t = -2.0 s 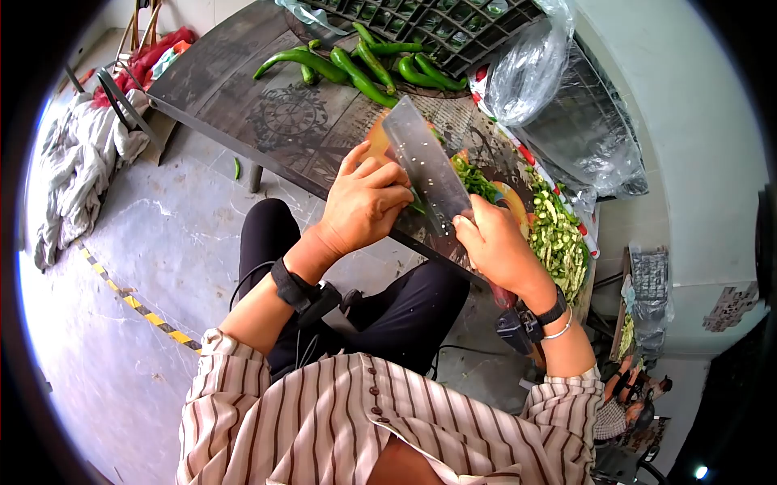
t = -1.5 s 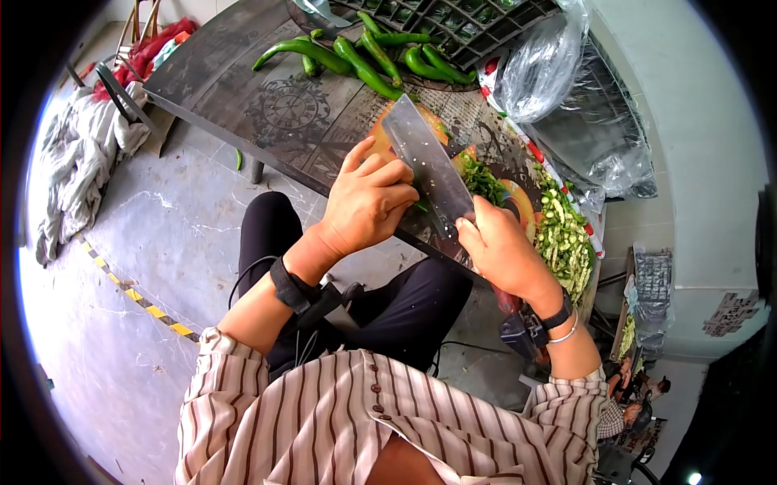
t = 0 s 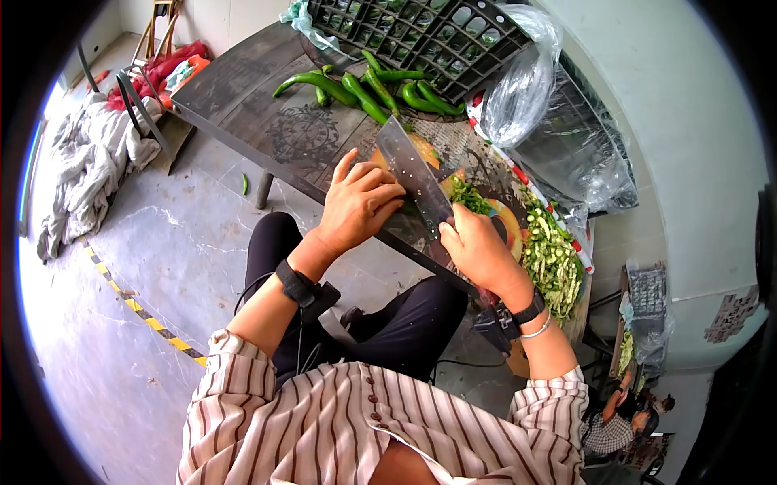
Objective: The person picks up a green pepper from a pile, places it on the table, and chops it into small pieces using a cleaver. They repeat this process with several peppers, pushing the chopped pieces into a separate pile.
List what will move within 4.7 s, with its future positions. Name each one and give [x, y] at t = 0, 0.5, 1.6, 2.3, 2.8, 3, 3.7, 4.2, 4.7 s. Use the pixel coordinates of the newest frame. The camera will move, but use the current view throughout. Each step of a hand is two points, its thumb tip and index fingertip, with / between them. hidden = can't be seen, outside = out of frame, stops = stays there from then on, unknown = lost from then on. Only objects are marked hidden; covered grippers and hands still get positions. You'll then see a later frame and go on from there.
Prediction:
cleaver with reddish handle: [424, 192] [416, 187] [415, 174] [416, 182] [419, 164] [417, 177] [416, 161] [413, 180] [411, 179]
right hand: [441, 222]/[452, 223] [440, 215]/[452, 212] [432, 203]/[442, 205] [441, 210]/[453, 209] [433, 190]/[444, 195] [440, 205]/[451, 207] [430, 187]/[438, 191] [434, 209]/[446, 210] [427, 197]/[438, 202]

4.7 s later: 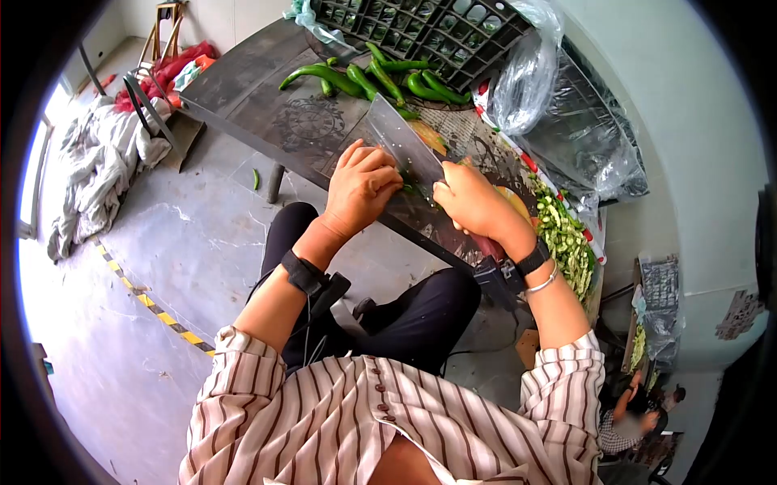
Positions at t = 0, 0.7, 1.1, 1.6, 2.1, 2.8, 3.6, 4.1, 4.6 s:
cleaver with reddish handle: [416, 164] [419, 163] [413, 157] [420, 156] [410, 156] [412, 164] [414, 152] [408, 162] [400, 155]
green pepper piece: [407, 187] [407, 185] [405, 184] [405, 182] [401, 185] [400, 184] [402, 179] [395, 182] [389, 178]
left hand: [397, 181]/[396, 175] [397, 184]/[395, 178] [397, 186]/[395, 180] [396, 184]/[393, 179] [396, 186]/[393, 181] [395, 186]/[392, 181] [395, 186]/[393, 181] [390, 183]/[391, 176] [378, 184]/[380, 178]

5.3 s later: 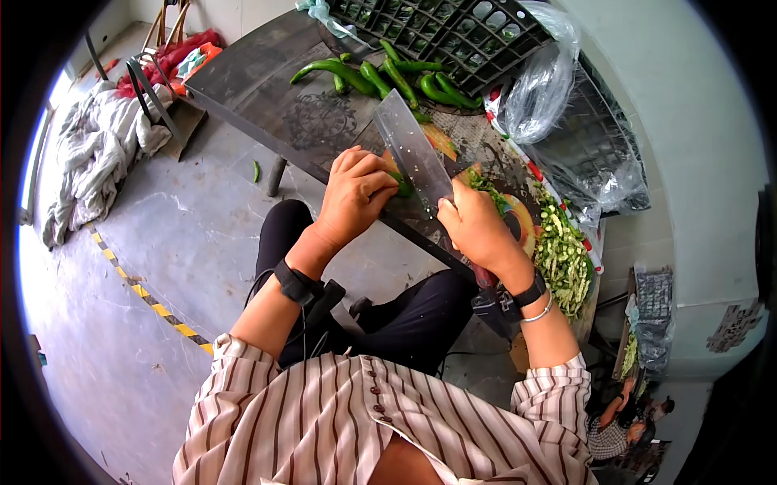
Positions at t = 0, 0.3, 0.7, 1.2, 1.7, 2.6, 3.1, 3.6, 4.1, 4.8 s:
cleaver with reddish handle: [422, 169] [411, 162] [422, 153] [415, 165] [398, 142] [419, 161] [406, 155] [417, 182] [420, 182] [386, 141]
green pepper piece: [401, 184] [398, 182] [400, 186] [398, 185] [397, 184] [397, 185] [395, 193] [396, 190] [390, 183] [381, 190]
right hand: [439, 198]/[450, 202] [429, 196]/[442, 198] [435, 177]/[444, 185] [435, 198]/[446, 201] [413, 171]/[423, 172] [436, 194]/[447, 199] [424, 186]/[437, 191] [437, 213]/[447, 215] [439, 212]/[448, 216] [405, 167]/[414, 169]

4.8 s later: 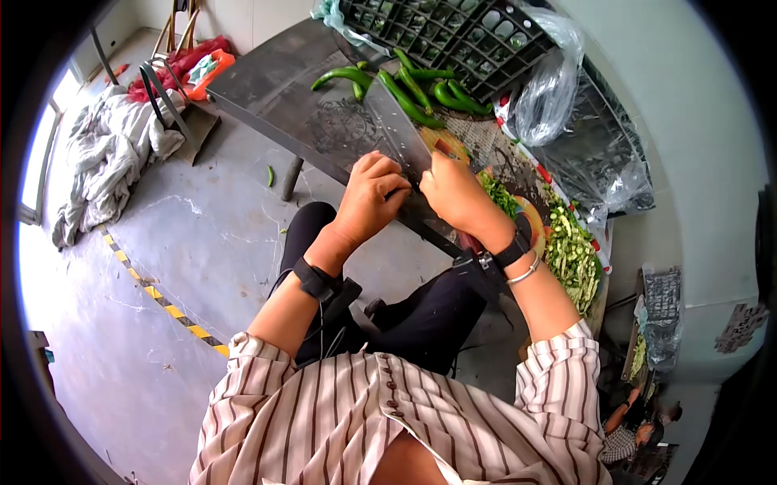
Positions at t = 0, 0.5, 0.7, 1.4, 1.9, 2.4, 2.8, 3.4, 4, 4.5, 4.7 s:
cleaver with reddish handle: [406, 145] [425, 168] [423, 171] [422, 168] [410, 155] [408, 140] [411, 144] [414, 150] [398, 145] [396, 138] [403, 151]
right hand: [424, 170]/[432, 172] [441, 198]/[452, 199] [439, 202]/[450, 204] [440, 202]/[455, 205] [429, 185]/[436, 188] [417, 170]/[426, 175] unknown

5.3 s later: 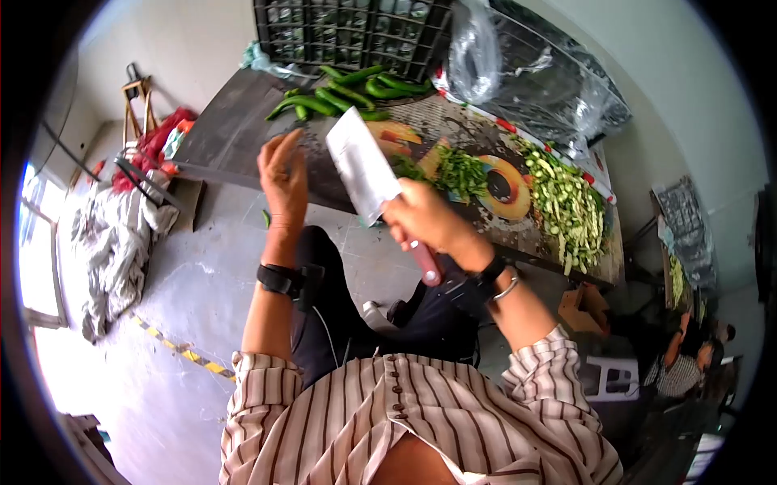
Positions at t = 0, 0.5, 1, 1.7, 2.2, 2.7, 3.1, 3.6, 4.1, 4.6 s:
cleaver with reddish handle: [369, 179] [457, 176] [515, 220] [509, 232] stops
pile of chopped green pepper: [459, 173] [479, 171] [457, 172] stops
left hand: [300, 147]/[301, 128] [310, 145]/[311, 131] [306, 150]/[314, 133] [301, 149]/[310, 136] stops
right hand: [382, 201]/[389, 207] [466, 191]/[465, 194] [522, 241]/[521, 249] [507, 252]/[504, 258] [509, 253]/[506, 257] [509, 254]/[506, 261] [509, 252]/[503, 259] [507, 252]/[503, 260] stops

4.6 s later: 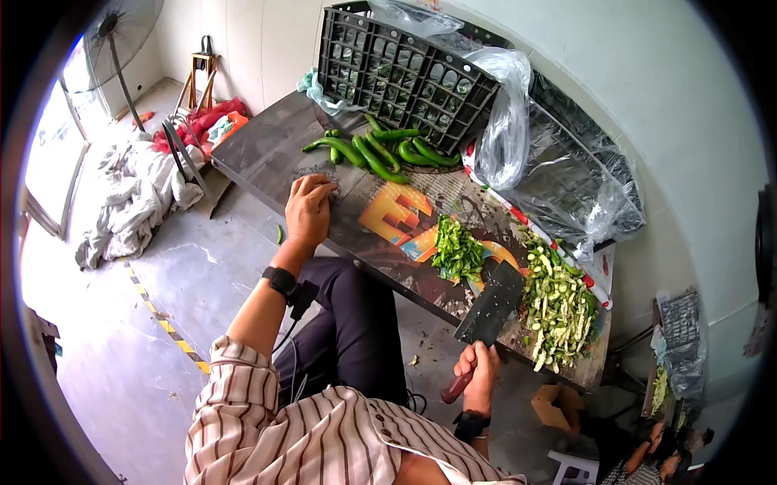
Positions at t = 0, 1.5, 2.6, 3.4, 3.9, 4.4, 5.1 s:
cleaver with reddish handle: [486, 315] [488, 316] [487, 317] [485, 310] [455, 251] [416, 240] [414, 244]
short green pepper: [335, 155] [335, 155] [331, 162] [389, 232] stops
left hand: [325, 194]/[334, 184] [309, 151]/[322, 139] [323, 151]/[339, 147] [381, 234]/[391, 218] [380, 231]/[384, 217] [379, 230]/[382, 218] [377, 230]/[378, 222]
right hand: [481, 339]/[475, 347] [483, 341]/[477, 348] [483, 341]/[476, 348] [485, 335]/[479, 344] [454, 283]/[456, 268] [417, 274]/[419, 264] [414, 280]/[420, 263]

